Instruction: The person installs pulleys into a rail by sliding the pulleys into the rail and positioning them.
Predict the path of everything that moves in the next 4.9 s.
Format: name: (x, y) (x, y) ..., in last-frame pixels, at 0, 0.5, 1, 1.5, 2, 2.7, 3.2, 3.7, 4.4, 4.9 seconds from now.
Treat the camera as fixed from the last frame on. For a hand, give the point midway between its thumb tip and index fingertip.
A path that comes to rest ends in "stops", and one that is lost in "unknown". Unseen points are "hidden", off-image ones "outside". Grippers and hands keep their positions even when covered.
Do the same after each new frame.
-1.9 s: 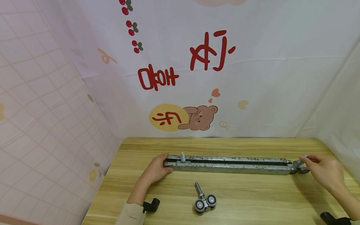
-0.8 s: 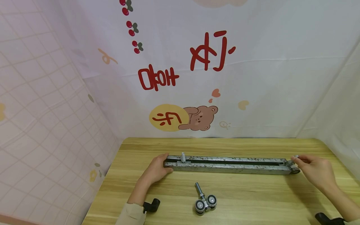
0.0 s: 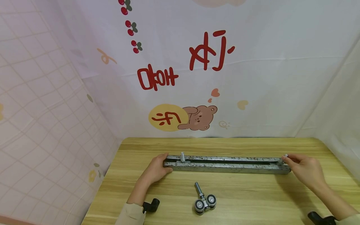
metal four-wheel pulley with bolt: (281, 162) (274, 161) (267, 161) (260, 161) (255, 161) (249, 160) (245, 160) (240, 160) (235, 160) (232, 159)
right hand: (286, 158) (278, 158) (271, 158) (264, 159) (259, 159) (253, 159) (249, 159) (245, 159) (239, 159) (236, 158)

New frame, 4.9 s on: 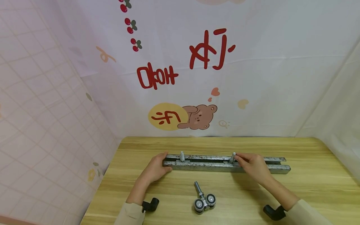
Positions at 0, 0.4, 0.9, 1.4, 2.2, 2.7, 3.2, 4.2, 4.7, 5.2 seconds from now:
metal four-wheel pulley with bolt: (232, 159) (231, 159) (228, 159) (227, 159) (221, 158) stops
right hand: (236, 158) (234, 157) (231, 158) (230, 157) (224, 157) (221, 156) (219, 154) (198, 173) (192, 183) (194, 190)

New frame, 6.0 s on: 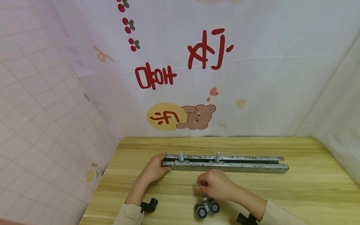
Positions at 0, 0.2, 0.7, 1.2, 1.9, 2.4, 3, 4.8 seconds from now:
metal four-wheel pulley with bolt: (206, 205) (206, 205) (209, 201) (213, 197) (222, 194) (229, 191) (238, 188) (262, 183)
right hand: (198, 191) (201, 193) (205, 192) (214, 192) (226, 189) (231, 185) (240, 183) (268, 178)

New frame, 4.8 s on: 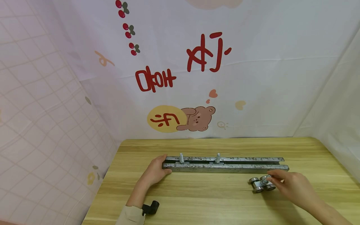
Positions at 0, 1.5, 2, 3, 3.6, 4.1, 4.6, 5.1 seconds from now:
metal four-wheel pulley with bolt: (262, 184) (279, 182) (284, 182) (295, 180) (299, 176) (302, 172) (299, 168) (295, 165)
right hand: (268, 178) (288, 176) (293, 177) (306, 171) (310, 168) (313, 162) (310, 159) (303, 157)

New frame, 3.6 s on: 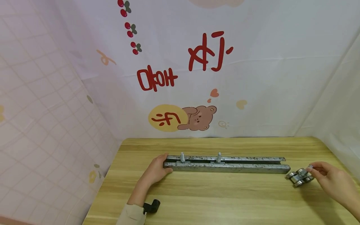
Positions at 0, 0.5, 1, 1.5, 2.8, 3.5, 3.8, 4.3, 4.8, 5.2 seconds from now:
metal four-wheel pulley with bolt: (300, 176) (303, 171) (301, 167) (296, 165) (288, 163) (284, 162) (281, 162) (278, 161) stops
right hand: (311, 168) (314, 162) (311, 158) (304, 157) (294, 157) (289, 157) (286, 158) (283, 157) stops

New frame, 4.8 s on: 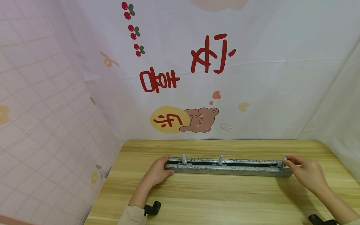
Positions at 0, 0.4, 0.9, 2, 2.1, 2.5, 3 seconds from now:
metal four-wheel pulley with bolt: (280, 164) (280, 164) (277, 163) (271, 164) (270, 164) (267, 164) (264, 164)
right hand: (286, 159) (286, 160) (283, 160) (275, 160) (275, 160) (272, 159) (269, 160)

